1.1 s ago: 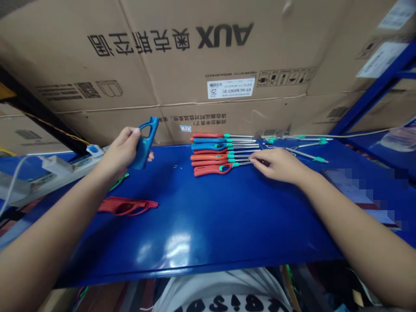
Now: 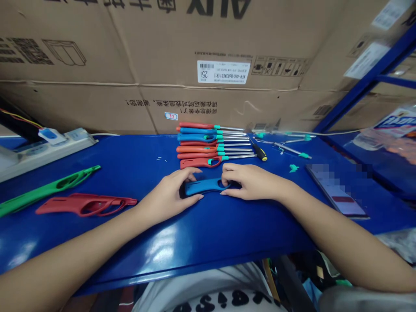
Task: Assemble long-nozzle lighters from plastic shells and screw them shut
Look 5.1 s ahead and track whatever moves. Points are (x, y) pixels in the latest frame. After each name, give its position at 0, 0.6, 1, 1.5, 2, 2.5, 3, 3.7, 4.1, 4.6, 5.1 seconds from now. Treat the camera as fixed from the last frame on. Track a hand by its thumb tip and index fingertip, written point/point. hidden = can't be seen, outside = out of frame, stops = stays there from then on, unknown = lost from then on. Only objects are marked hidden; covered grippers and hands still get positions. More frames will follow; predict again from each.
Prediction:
blue lighter shell half: (207, 185) (208, 183) (207, 181) (208, 181) (208, 182) (212, 182) (212, 201) (216, 198) stops
blue lighter shell half: (207, 189) (207, 186) (206, 184) (206, 185) (205, 187) (208, 177) (205, 181) (199, 180) stops
metal nozzle with wired igniter: (291, 151) (291, 151) (291, 151) (291, 151) (291, 151) (291, 151) (291, 151) (291, 151) (286, 148) (279, 145) (280, 131)
left hand: (202, 195)/(202, 174) (199, 192)/(203, 172) (202, 193)/(203, 167) (196, 196)/(203, 173) (194, 192)/(200, 175) (197, 191)/(201, 176) (198, 190)/(200, 176) (208, 209)/(213, 191) (205, 205)/(211, 195) (204, 205)/(208, 194) (201, 204)/(206, 194)
right hand: (224, 194)/(226, 189) (226, 188)/(229, 183) (224, 190)/(229, 184) (228, 186)/(227, 186) (226, 191)/(230, 186) (234, 168)/(233, 169) (227, 189)/(233, 190) (250, 150)/(242, 144) (279, 140)/(277, 134) (284, 150)/(280, 145) (285, 138)/(285, 133)

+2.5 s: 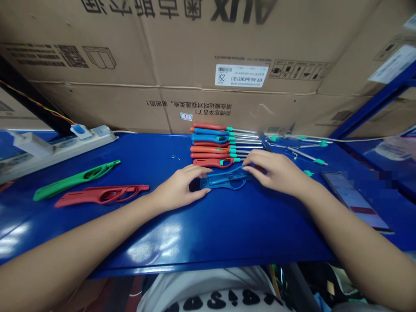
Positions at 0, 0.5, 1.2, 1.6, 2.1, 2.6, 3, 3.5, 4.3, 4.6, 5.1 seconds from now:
blue lighter shell half: (224, 182) (224, 200) (233, 198) (211, 196) stops
blue lighter shell half: (223, 177) (219, 180) (213, 179) stops
metal nozzle with wired igniter: (306, 156) (306, 156) (306, 156) (300, 153) (293, 149) (295, 135) (289, 131) (244, 162) (227, 187) (227, 188) (233, 187)
left hand: (209, 190)/(213, 175) (210, 189)/(213, 176) (221, 208)/(225, 191) (217, 204)/(223, 194) (216, 203)/(220, 193) (213, 202)/(218, 193) (198, 201)/(205, 193) (198, 201)/(201, 192) (218, 195)/(222, 189) (216, 196)/(221, 194) (219, 194)/(218, 198)
right hand: (247, 170)/(245, 170) (239, 189)/(245, 192) (263, 152)/(255, 147) (293, 144)/(291, 137) (298, 155)/(293, 149) (299, 142)/(300, 137) (285, 135)/(282, 134) (242, 168)/(248, 169) (230, 192)/(225, 190) (231, 193)/(225, 190) (228, 196)/(218, 192)

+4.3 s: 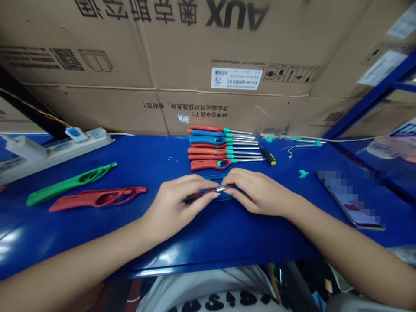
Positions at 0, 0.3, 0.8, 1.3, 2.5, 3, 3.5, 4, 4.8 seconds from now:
metal nozzle with wired igniter: (224, 187) (224, 188) (230, 188) (234, 187) (243, 180) (240, 194) (238, 193) (238, 193) (239, 197)
left hand: (216, 195)/(220, 190) (214, 197)/(218, 195) (216, 195)/(215, 199) (223, 201)/(222, 188) (211, 184)/(211, 178) (206, 189)/(211, 187) (207, 192)/(209, 194) stops
right hand: (227, 192)/(222, 191) (228, 193)/(222, 191) (225, 196)/(215, 192) (235, 188)/(225, 187) (240, 186)/(236, 181) (237, 197)/(232, 198) (234, 196)/(233, 197) (235, 194)/(231, 197) (234, 200)/(232, 204)

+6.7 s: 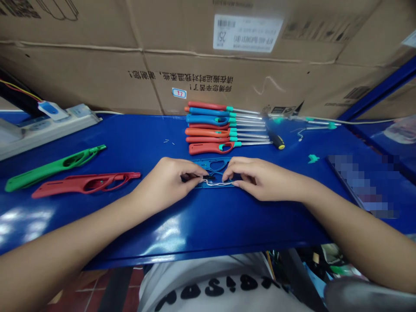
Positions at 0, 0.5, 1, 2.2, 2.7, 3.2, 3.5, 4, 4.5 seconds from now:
left hand: (201, 178)/(210, 177) (202, 175)/(208, 175) (201, 174)/(208, 175) (200, 187)/(212, 179) (202, 190)/(205, 182) (202, 187)/(212, 181) stops
right hand: (236, 183)/(224, 184) (227, 183)/(226, 183) (227, 184)/(227, 182) (232, 186)/(229, 185) (229, 189)/(227, 184) stops

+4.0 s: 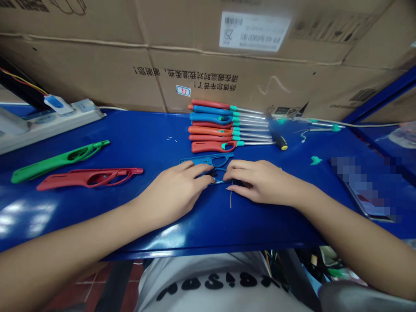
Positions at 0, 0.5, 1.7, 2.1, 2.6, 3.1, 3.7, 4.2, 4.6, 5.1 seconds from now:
metal nozzle with wired igniter: (234, 181) (235, 181) (257, 174) stops
small teal plastic trigger: (315, 160) (315, 160) (308, 156) (298, 144) (242, 164) (235, 166) (247, 157) (254, 162) (256, 162) (244, 159)
right hand: (230, 188)/(225, 182) (229, 189)/(225, 184) (310, 161)/(302, 155) (300, 146)/(298, 147) (261, 160)/(261, 158) (236, 170)/(232, 165) (250, 151)/(251, 155) (263, 151)/(257, 151) (259, 165)/(255, 165) (260, 157)/(253, 156)

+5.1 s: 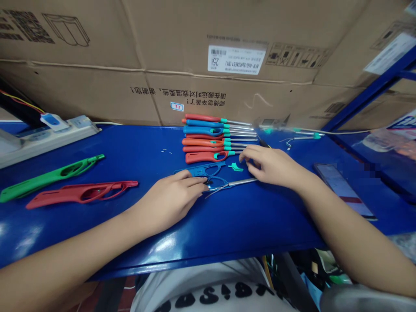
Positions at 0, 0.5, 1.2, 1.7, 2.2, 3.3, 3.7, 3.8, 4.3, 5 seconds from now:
blue lighter shell half: (213, 185) (213, 185) (213, 185) (213, 185) (213, 185) (213, 185) (209, 192) stops
metal nozzle with wired igniter: (244, 181) (244, 181) (244, 181) (244, 181) (244, 181) (236, 187) (235, 187) (234, 188) stops
small teal plastic trigger: (235, 167) (225, 173) (214, 187) (213, 189) (213, 189) (215, 188) stops
left hand: (201, 193)/(209, 191) (200, 193)/(209, 182) (203, 198)/(210, 188) (204, 200)/(209, 189) (204, 200)/(209, 189) (205, 199)/(210, 186) (203, 200)/(207, 192) (201, 201)/(207, 191) (201, 198)/(213, 189) (202, 199)/(216, 195)
right hand: (250, 165)/(243, 164) (232, 177)/(233, 177) (222, 189)/(222, 190) (221, 191)/(223, 192) (228, 191)/(225, 195) (231, 188)/(229, 189) (230, 190)/(228, 191) (229, 192)/(225, 191) (228, 198)/(225, 194) (231, 196)/(231, 195)

